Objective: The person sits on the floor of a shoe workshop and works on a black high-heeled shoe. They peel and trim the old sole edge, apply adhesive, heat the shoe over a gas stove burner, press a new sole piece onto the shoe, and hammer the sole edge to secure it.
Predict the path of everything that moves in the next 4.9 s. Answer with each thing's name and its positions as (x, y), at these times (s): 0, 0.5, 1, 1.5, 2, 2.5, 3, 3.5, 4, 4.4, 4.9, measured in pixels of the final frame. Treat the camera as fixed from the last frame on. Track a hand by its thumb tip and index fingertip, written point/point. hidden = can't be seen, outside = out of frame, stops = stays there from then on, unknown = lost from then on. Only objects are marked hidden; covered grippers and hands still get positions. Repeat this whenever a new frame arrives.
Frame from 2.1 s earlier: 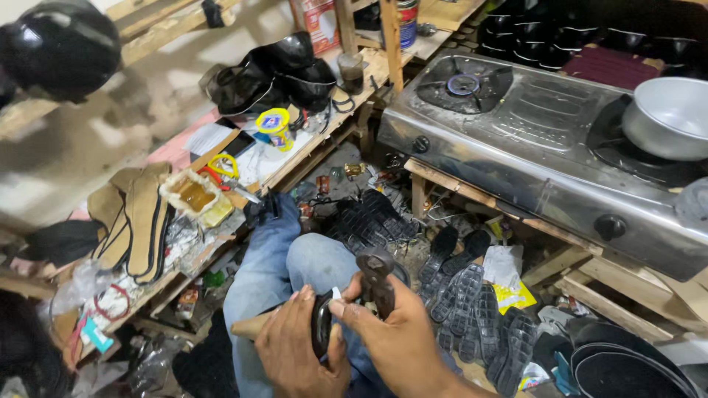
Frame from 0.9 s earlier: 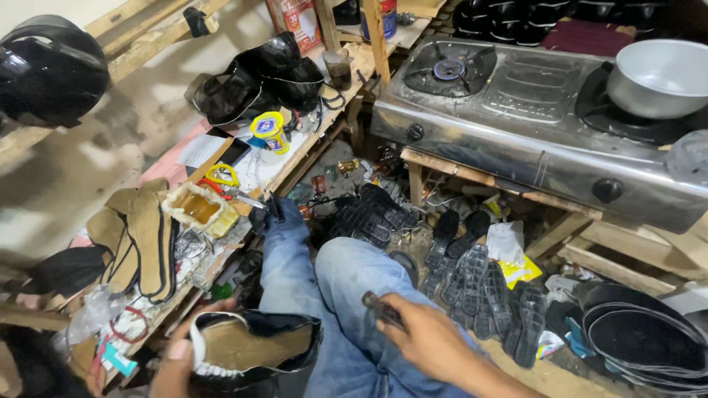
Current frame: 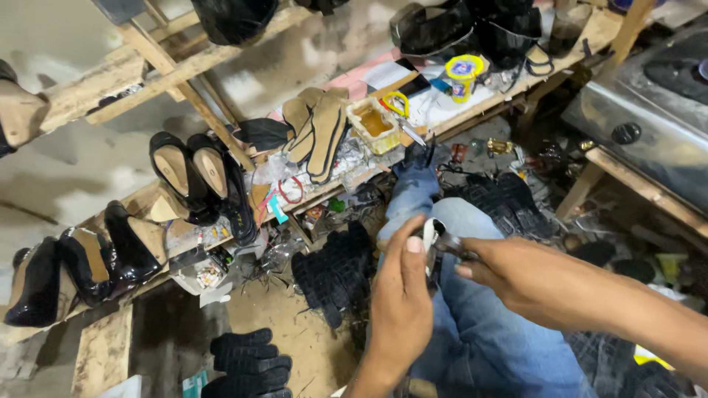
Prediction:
black high-heeled shoe on a wooden last: (434, 245) (430, 235) (426, 236) (401, 252) (409, 246) (400, 263) (402, 261) (402, 262) (399, 266) (402, 270) (404, 277)
metal lasting pliers: (454, 248) (465, 232) (451, 227) (421, 234) (422, 239) (400, 245) (409, 247) (417, 256) (414, 262) (413, 274) (416, 300)
left hand: (410, 237)/(421, 213) (430, 243)/(425, 215) (435, 242)/(427, 209) (389, 228)/(408, 212) (396, 244)/(393, 218) (376, 244)/(387, 225) (383, 238)/(386, 212) (399, 256)/(389, 227) (393, 257)/(395, 232) (392, 268)/(391, 240) (399, 294)/(393, 262)
right hand: (468, 274)/(475, 270) (462, 256)/(465, 253) (483, 256)/(510, 245) (449, 247)/(452, 234) (462, 264)/(458, 253) (431, 261)/(415, 241) (430, 267)/(429, 248) (440, 283)/(430, 269) (437, 277)/(419, 257) (430, 285)/(422, 271) (434, 322)/(425, 307)

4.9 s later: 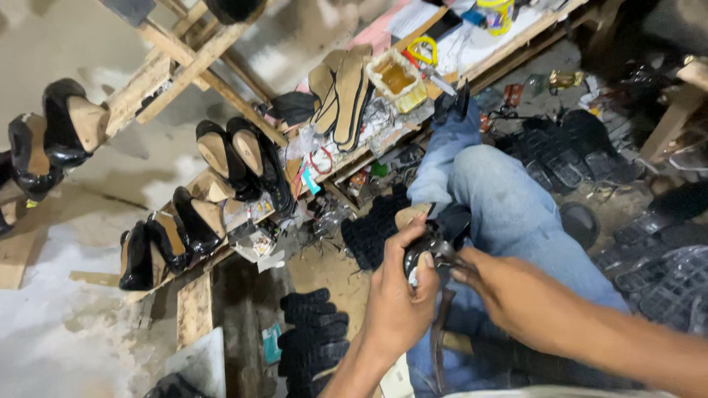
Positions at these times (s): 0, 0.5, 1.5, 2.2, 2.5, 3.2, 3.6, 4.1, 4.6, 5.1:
black high-heeled shoe on a wooden last: (431, 238) (429, 241) (435, 194) (437, 195) (436, 193) (430, 192) (436, 193) (431, 202) (459, 176) (477, 189)
metal lasting pliers: (451, 260) (451, 283) (438, 238) (430, 250) (450, 251) (431, 249) (482, 96) (426, 62) (440, 59) (440, 59)
cobbler's hammer with black grip: (465, 343) (465, 343) (465, 343) (465, 343) (465, 343) (465, 343) (465, 343) (463, 329) (462, 316) (460, 303)
left hand: (426, 255)/(418, 223) (422, 279)/(416, 247) (414, 233)/(409, 216) (409, 241)/(401, 221) (420, 244)/(403, 222) (407, 236)/(393, 212) (410, 239)/(407, 218) (427, 230)/(395, 197) (462, 138)/(428, 111) (442, 120)/(483, 126)
right hand: (472, 280)/(461, 266) (476, 302)/(466, 293) (461, 248)/(448, 235) (467, 260)/(457, 250) (438, 261)/(454, 283) (431, 259)/(443, 264) (467, 113)/(487, 109) (431, 75)/(427, 47) (504, 204)/(504, 183) (493, 262)/(487, 255)

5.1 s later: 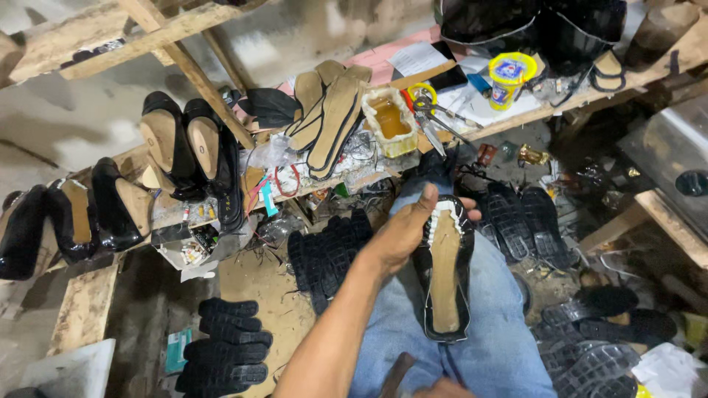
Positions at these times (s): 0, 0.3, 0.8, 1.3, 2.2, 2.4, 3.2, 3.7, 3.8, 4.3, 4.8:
black high-heeled shoe on a wooden last: (445, 268) (444, 270) (441, 282) (447, 286) (445, 290) (444, 286) (443, 291) (459, 292) stops
cobbler's hammer with black grip: (398, 378) outside (499, 277) (571, 304) (551, 337) (513, 301) (533, 328) (520, 298) (520, 293) (504, 312) (514, 361)
left hand: (429, 188)/(466, 203) (428, 191)/(432, 209) (421, 204)/(424, 217) (422, 213)/(423, 227) (441, 223)/(427, 220) (440, 221)/(424, 218) (410, 236)/(429, 235) (424, 229)/(470, 227) (424, 226)/(469, 226) (413, 235)/(461, 227) (439, 255)/(460, 236)
right hand: (440, 339)/(434, 326) (601, 343)/(537, 315) (508, 288)/(474, 302) (572, 308)/(520, 314) (547, 332)/(497, 327) (530, 305)/(490, 321) (523, 318)/(486, 327) (539, 292)/(508, 312) (524, 291)/(500, 309) (514, 344)/(502, 317) (506, 365)/(503, 361)

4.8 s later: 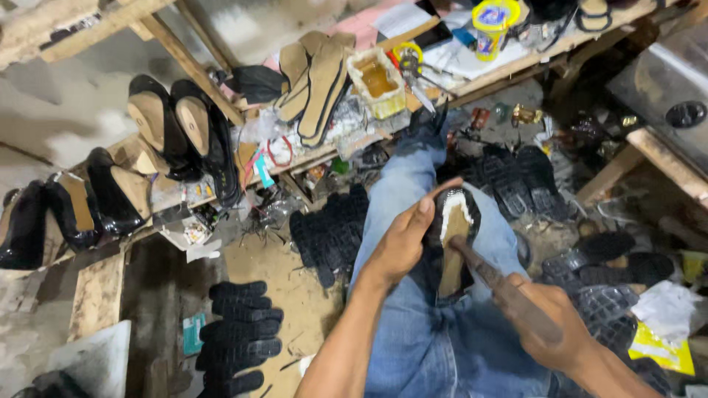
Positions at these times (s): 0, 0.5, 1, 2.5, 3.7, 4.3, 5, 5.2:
black high-heeled shoe on a wooden last: (454, 243) (376, 222) (333, 260) (334, 227) (332, 268) (330, 286) (336, 289) (336, 290)
cobbler's hammer with black grip: (511, 296) (519, 274) (448, 228) (407, 266) (426, 275) (397, 349) (394, 366) (407, 337)
left hand: (432, 203)/(453, 186) (440, 198)/(428, 175) (407, 225)/(397, 209) (279, 207)/(303, 166) (318, 291)/(298, 223) (327, 334)/(292, 262) (345, 335)/(296, 268) (345, 336)/(298, 268)
right hand: (505, 305)/(502, 303) (532, 293)/(491, 277) (454, 249)/(443, 252) (422, 278)/(408, 283) (454, 274)/(428, 238) (388, 345)/(392, 303) (383, 352)/(394, 310) (393, 333)/(392, 298)

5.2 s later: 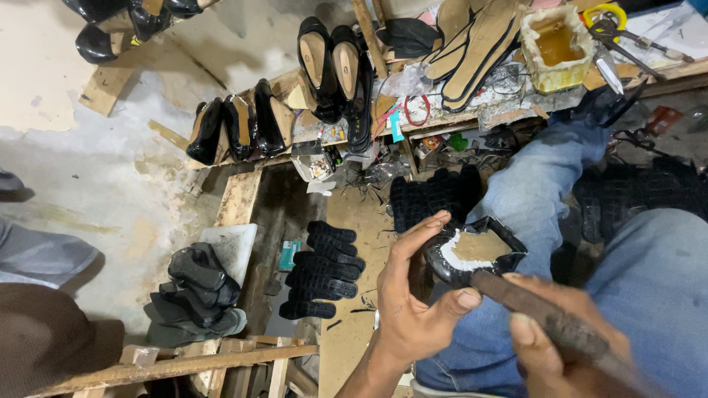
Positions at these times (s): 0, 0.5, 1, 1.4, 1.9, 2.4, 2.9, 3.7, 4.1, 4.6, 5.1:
black high-heeled shoe on a wooden last: (473, 253) (481, 243) (460, 204) (441, 196) (501, 217) (546, 249) (499, 248) (537, 212) (495, 173) outside hidden
cobbler's hammer with black grip: (559, 323) (584, 228) (587, 259) (506, 342) (521, 352) stops
left hand: (477, 298)/(434, 222) (482, 278)/(464, 194) (400, 153)/(441, 126) (351, 137)/(387, 122) (390, 154)/(427, 129) (408, 154)/(467, 136) (392, 138)/(459, 130) (469, 206)/(525, 198) (439, 162)/(514, 134) (566, 184)/(588, 167) (516, 206)/(535, 197)
right hand: (516, 317)/(521, 283) (522, 248)/(516, 245) (548, 271)/(553, 259) (511, 344)/(514, 313) (578, 271)/(591, 233) (607, 314)/(633, 271) (546, 333)/(586, 278) (603, 215)/(632, 142) (582, 239)/(569, 193) outside unknown

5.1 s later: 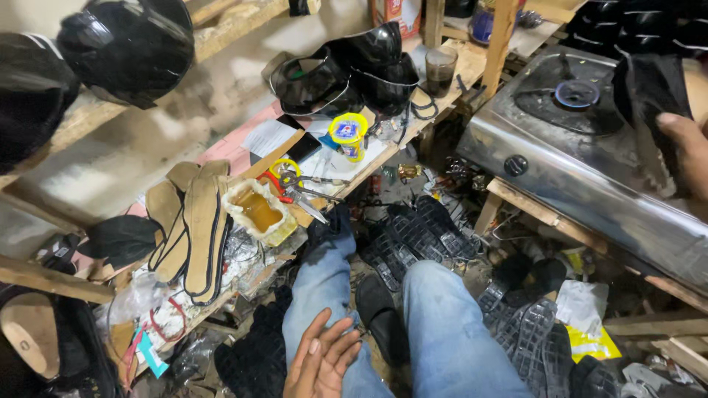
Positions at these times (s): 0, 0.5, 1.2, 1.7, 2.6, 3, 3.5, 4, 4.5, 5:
black high-heeled shoe on a wooden last: (658, 116) (568, 78) (397, 296) (372, 333) (387, 349) (376, 354) (312, 360) (308, 363) (313, 355) (305, 357)
left hand: (315, 340)/(325, 315) (324, 357)/(337, 331) (371, 264)/(331, 239) (336, 299)/(312, 269) (387, 320)/(346, 291) (368, 325)/(311, 308) (287, 360)/(237, 357) (298, 346)/(241, 347) (297, 343)/(243, 338) (299, 347)/(227, 353)
right hand: (649, 102)/(625, 117) (535, 122)/(558, 91) (454, 284)/(415, 267) (363, 300)/(347, 247) (373, 331)/(335, 311) (338, 316)/(328, 274) (335, 350)/(317, 314) (328, 355)/(301, 319) (332, 344)/(317, 304) (325, 359)/(314, 343)

